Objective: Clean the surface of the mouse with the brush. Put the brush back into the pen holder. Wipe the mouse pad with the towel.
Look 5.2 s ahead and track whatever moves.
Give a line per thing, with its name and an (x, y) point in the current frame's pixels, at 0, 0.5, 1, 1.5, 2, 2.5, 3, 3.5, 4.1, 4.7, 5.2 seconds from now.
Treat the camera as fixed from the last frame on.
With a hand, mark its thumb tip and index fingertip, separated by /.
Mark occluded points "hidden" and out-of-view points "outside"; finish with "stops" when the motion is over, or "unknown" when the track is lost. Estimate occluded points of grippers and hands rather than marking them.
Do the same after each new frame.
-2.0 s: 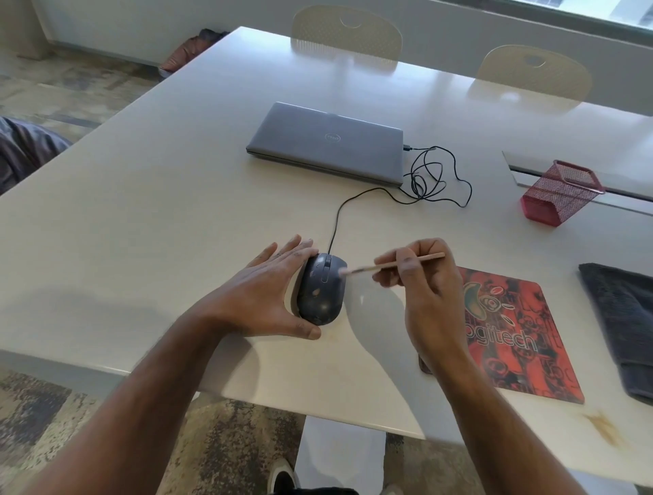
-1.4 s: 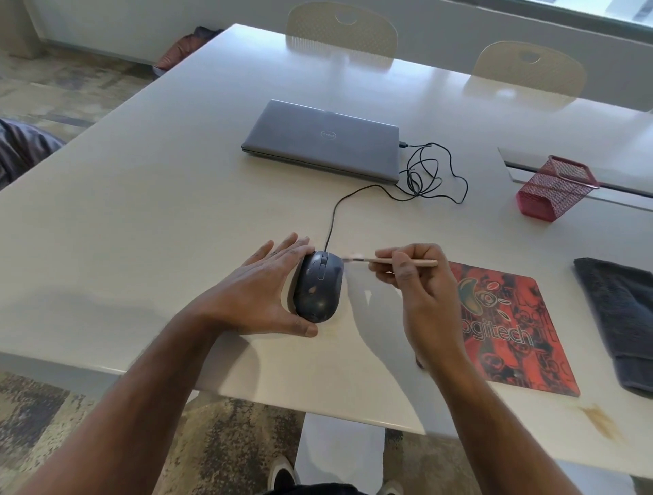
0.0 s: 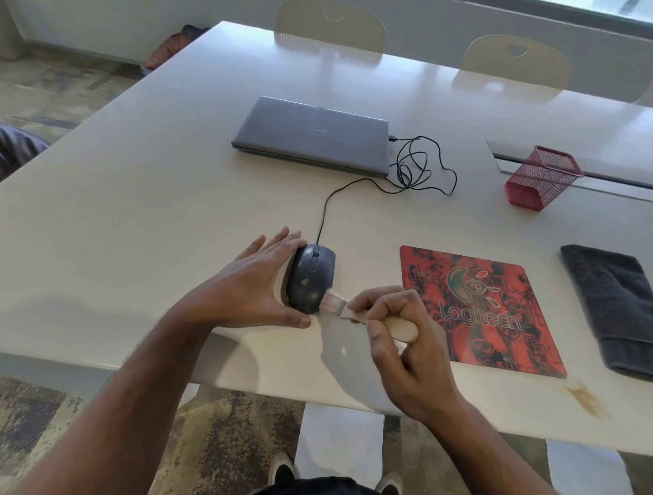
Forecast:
black wired mouse: (309, 278) (310, 279) (323, 276) stops
small wooden brush: (369, 316) (391, 298) (424, 261) (519, 224) (610, 165) (571, 161) (548, 170) (547, 178) stops
dark gray towel: (615, 308) (615, 308) (615, 308) (615, 308) (615, 308) (615, 308) (615, 308) (615, 308) (614, 312) (610, 303) (445, 298)
left hand: (311, 322)/(308, 238) (310, 324)/(307, 234) (344, 247)/(327, 203) (459, 213)/(455, 172) (523, 198)/(517, 171) (547, 196)/(559, 156) (543, 202)/(559, 160) (544, 205)/(560, 161) (508, 228)/(517, 189) (411, 249)/(414, 219) (416, 259)/(408, 239)
right hand: (373, 323)/(371, 317) (394, 295)/(403, 285) (430, 262)/(432, 261) (539, 221)/(540, 220) (641, 167)/(642, 158) (606, 156)/(593, 149) (577, 169)/(563, 168) (587, 177)/(585, 155) (583, 280)/(608, 266) (604, 277)/(602, 264) (437, 271)/(430, 244)

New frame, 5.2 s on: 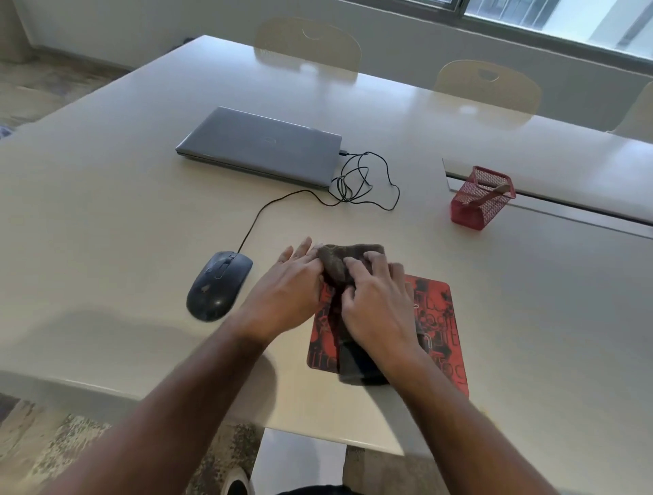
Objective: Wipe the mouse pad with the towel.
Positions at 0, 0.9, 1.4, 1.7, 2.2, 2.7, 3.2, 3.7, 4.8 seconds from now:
dark gray towel: (355, 311) (356, 305) (365, 311) (381, 307) (386, 333) (394, 377) (410, 354) (417, 321) (430, 324)
left hand: (326, 270)/(332, 250) (317, 269)/(332, 244) (316, 272)/(331, 245) (322, 270)/(331, 244) (321, 271)/(327, 245) (322, 272)/(327, 246) (325, 267)/(326, 232) (341, 294)/(341, 257) (341, 296)/(340, 258)
right hand: (352, 284)/(351, 256) (345, 288)/(328, 269) (347, 293)/(326, 276) (368, 279)/(348, 262) (373, 308)/(351, 292) (374, 356)/(350, 342) (398, 313)/(382, 287) (413, 293)/(420, 276) (424, 295)/(436, 274)

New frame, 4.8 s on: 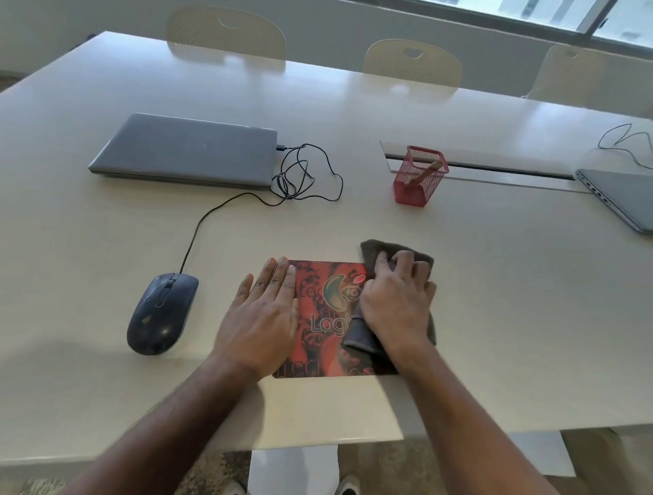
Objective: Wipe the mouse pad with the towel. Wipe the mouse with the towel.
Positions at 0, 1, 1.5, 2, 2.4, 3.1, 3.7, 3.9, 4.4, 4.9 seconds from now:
black wired mouse: (162, 313) (162, 313) (162, 313) (162, 313) (162, 313) (158, 314) (159, 327) (160, 311) stops
dark gray towel: (386, 309) (406, 337) (461, 396) (497, 437) (329, 335) (199, 302) (190, 334) (207, 319) (211, 318) (219, 319)
left hand: (296, 299)/(291, 259) (297, 295)/(290, 257) (296, 298)/(289, 262) (297, 292)/(286, 251) (232, 288)/(209, 233) (159, 355)/(145, 256) (158, 354)/(122, 248) (163, 350)/(126, 249) (165, 349)/(126, 250) (165, 346)/(153, 265)
right hand: (378, 281)/(387, 257) (403, 316)/(419, 288) (472, 380)/(485, 351) (522, 416)/(519, 384) (334, 299)/(310, 280) (158, 260)/(163, 257) (165, 300)/(143, 296) (169, 277)/(152, 274) (173, 271)/(154, 268) (181, 276)/(161, 270)

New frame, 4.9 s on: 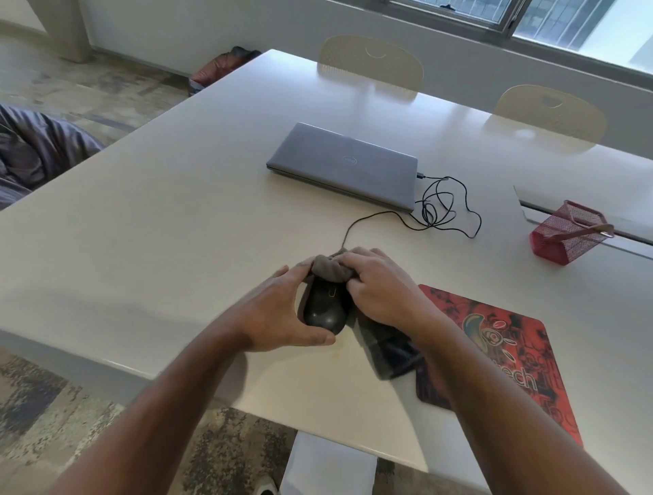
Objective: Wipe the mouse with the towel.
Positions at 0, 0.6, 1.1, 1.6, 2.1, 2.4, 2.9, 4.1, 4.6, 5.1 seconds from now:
black wired mouse: (325, 302) (333, 303) (328, 307) (330, 296) (329, 278) (339, 281) (332, 299) (314, 259) (338, 283) (357, 303)
dark gray towel: (372, 327) (378, 330) (370, 331) (376, 342) (366, 344) (368, 354) (377, 365) (359, 354) (400, 480) outside
left hand: (335, 338)/(329, 262) (334, 336)/(326, 257) (336, 343)/(337, 263) (333, 342)/(327, 259) (333, 344)/(332, 262) (320, 344)/(332, 264) (331, 350)/(331, 263) (324, 306)/(305, 232) (359, 337)/(331, 261) (376, 355)/(348, 273)
right hand: (349, 278)/(328, 267) (348, 284)/(323, 275) (346, 285)/(324, 269) (360, 312)/(344, 299) (333, 325)/(321, 284) (341, 350)/(323, 327) (352, 344)/(349, 347) (318, 298)/(300, 274) (373, 432)/(331, 429) outside

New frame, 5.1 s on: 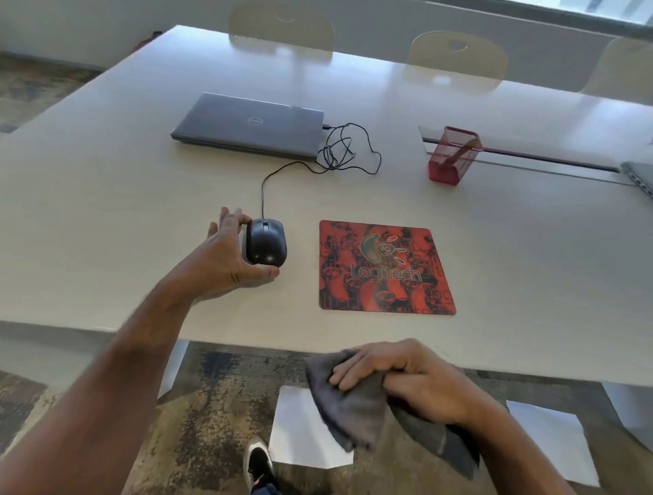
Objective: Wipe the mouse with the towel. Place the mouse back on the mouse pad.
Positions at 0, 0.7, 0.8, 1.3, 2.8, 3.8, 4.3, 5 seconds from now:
black wired mouse: (265, 243) (261, 240) (260, 239) (260, 238) (262, 225) stops
dark gray towel: (380, 410) (512, 272) (512, 270) (508, 265) (517, 253) stops
red Logitech mouse pad: (383, 266) (383, 266) (383, 266) (383, 266) (383, 267) (385, 221) stops
left hand: (276, 277)/(248, 215) (269, 277)/(249, 211) (267, 276)/(249, 211) (267, 273)/(248, 210) (328, 221)/(324, 222) (327, 182)/(335, 181) (329, 179)/(336, 179) (317, 173)/(319, 173)
right hand: (388, 386)/(346, 384) (521, 243)/(514, 223) (520, 242)/(519, 224) (473, 241)/(491, 222) (424, 231)/(420, 224) (432, 193)/(430, 194) (430, 191)/(428, 193) (421, 196)/(428, 194)

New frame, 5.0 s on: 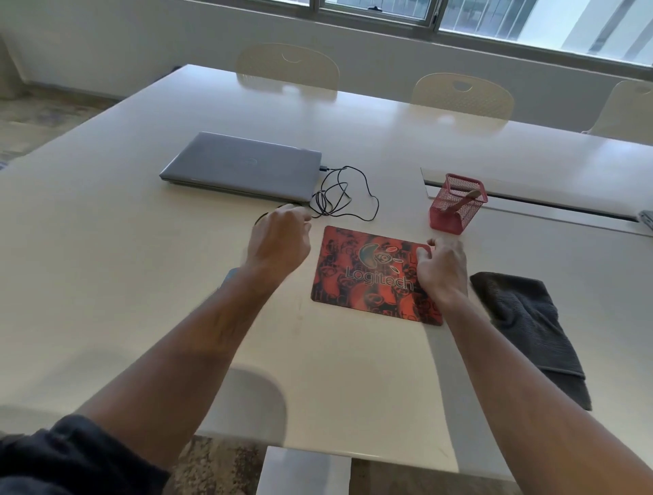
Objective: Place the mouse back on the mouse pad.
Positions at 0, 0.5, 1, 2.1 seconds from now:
black wired mouse: (232, 276) (232, 276) (230, 299) (377, 260)
red Logitech mouse pad: (379, 275) (365, 277) stops
left hand: (306, 224)/(309, 222) (207, 237)/(212, 228) (204, 253)/(208, 243) (210, 254)/(209, 245)
right hand: (420, 248)/(429, 245) (287, 291)/(306, 273) (197, 319)/(267, 272) (365, 269)/(399, 261)

